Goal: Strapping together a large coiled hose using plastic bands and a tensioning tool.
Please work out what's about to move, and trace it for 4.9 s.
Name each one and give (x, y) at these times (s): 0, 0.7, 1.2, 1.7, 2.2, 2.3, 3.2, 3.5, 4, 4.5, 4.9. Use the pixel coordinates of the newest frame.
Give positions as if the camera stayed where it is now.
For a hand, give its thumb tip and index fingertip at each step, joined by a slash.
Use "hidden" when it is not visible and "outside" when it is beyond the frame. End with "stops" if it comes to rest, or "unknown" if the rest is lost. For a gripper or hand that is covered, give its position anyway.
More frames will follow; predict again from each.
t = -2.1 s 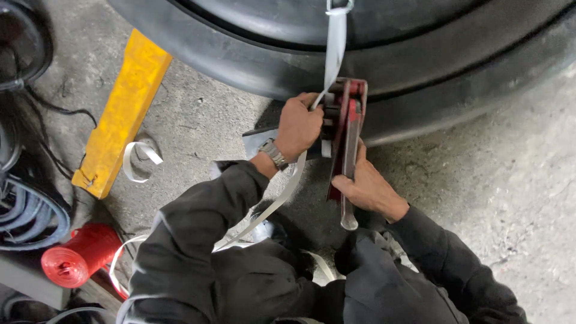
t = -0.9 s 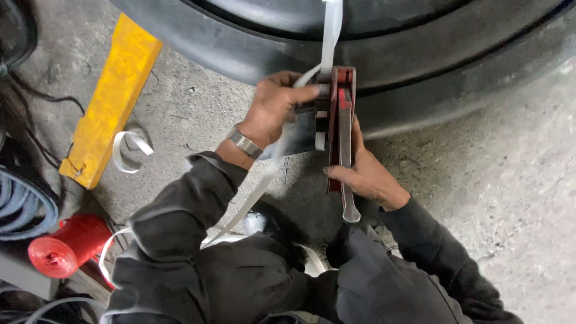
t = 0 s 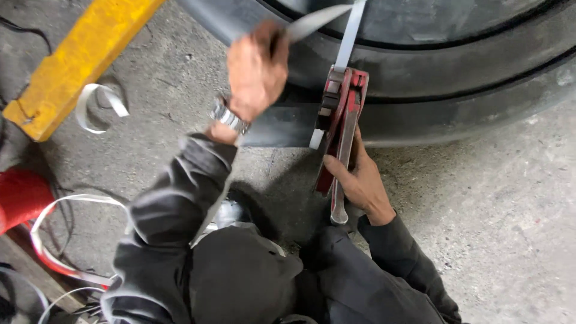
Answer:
white plastic strap with buckle: (301, 29) (314, 64) (325, 79) (328, 70) (329, 61) (332, 61) (337, 63) (329, 73) (332, 77) (322, 113) (324, 116)
left hand: (287, 38)/(286, 48) (307, 73)/(307, 75) (320, 84)/(321, 91) (323, 81)/(326, 73) (320, 64)/(319, 63) (322, 66)/(322, 67) (328, 69)/(329, 69) (323, 79)/(324, 70) (321, 89)/(323, 77) (326, 113)/(324, 84) (327, 121)/(322, 83)
right hand: (327, 161)/(352, 120) (329, 155)/(349, 123) (327, 155)/(347, 124) (326, 154)/(346, 124) (325, 154)/(344, 123) (326, 154)/(344, 123) (325, 154)/(349, 124) (329, 152)/(350, 123) (331, 151)/(353, 123) (350, 161)/(363, 134) (311, 182)/(322, 162)

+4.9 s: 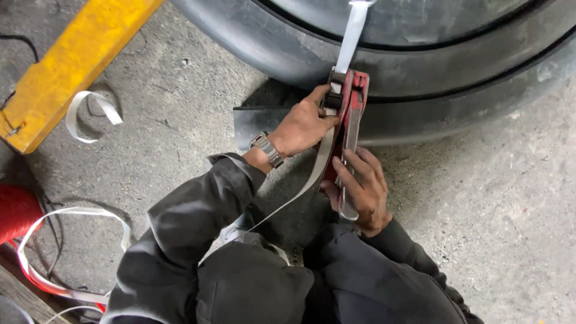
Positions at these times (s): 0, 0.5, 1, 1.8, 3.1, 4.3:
red strap tensioning tool: (347, 131) (345, 123) (346, 126) (345, 126) (344, 121) (338, 120)
white plastic strap with buckle: (330, 115) (333, 109) (329, 117) (331, 116) (328, 109) (325, 98)
left hand: (334, 120)/(326, 83) (341, 125)/(328, 85) (332, 146)/(326, 141) (328, 176)/(319, 177) (330, 182)/(331, 167) (325, 172)/(326, 152)
right hand: (323, 181)/(335, 160) (373, 108)/(373, 101) (334, 196)/(346, 172) (337, 194)/(345, 182) (332, 199)/(332, 187) (354, 134)/(359, 131)

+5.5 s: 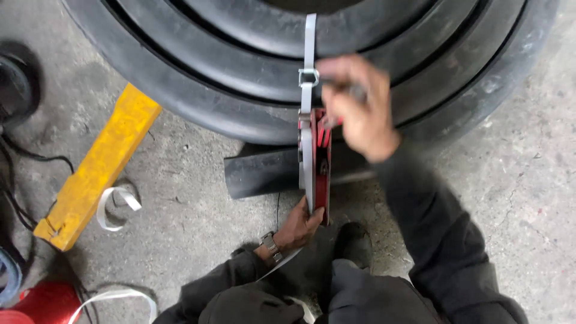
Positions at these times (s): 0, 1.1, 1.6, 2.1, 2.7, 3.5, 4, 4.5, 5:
red strap tensioning tool: (318, 162) (306, 171) (318, 136) (312, 136) (322, 160) stops
white plastic strap with buckle: (307, 142) (288, 141) (296, 126) (305, 108) (308, 115) (308, 115) (308, 115) (308, 115) (303, 123)
beige utility knife: hidden outside outside outside hidden hidden hidden (483, 7) (356, 80)
left hand: (325, 211)/(326, 198) (307, 189)/(305, 180) unknown
right hand: (330, 104)/(321, 83) (307, 123)/(303, 106) (301, 211)/(298, 195) (316, 198)/(317, 183) (405, 92)/(405, 78) outside unknown

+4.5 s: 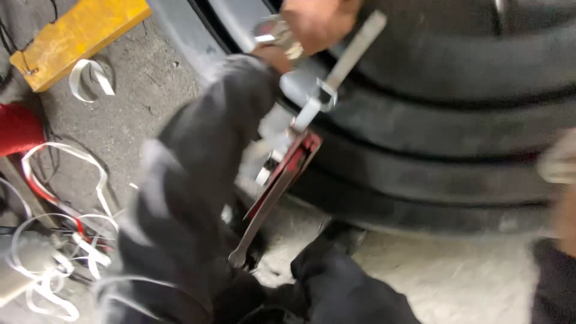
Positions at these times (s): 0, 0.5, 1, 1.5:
white plastic strap with buckle: (305, 117) (285, 134) (285, 136) (282, 138)
beige utility knife: (558, 164) (342, 153) (336, 129) (339, 129)
right hand: (525, 170)/(534, 148) (348, 161)/(350, 138) (344, 139)/(348, 123) (345, 140)/(350, 127)

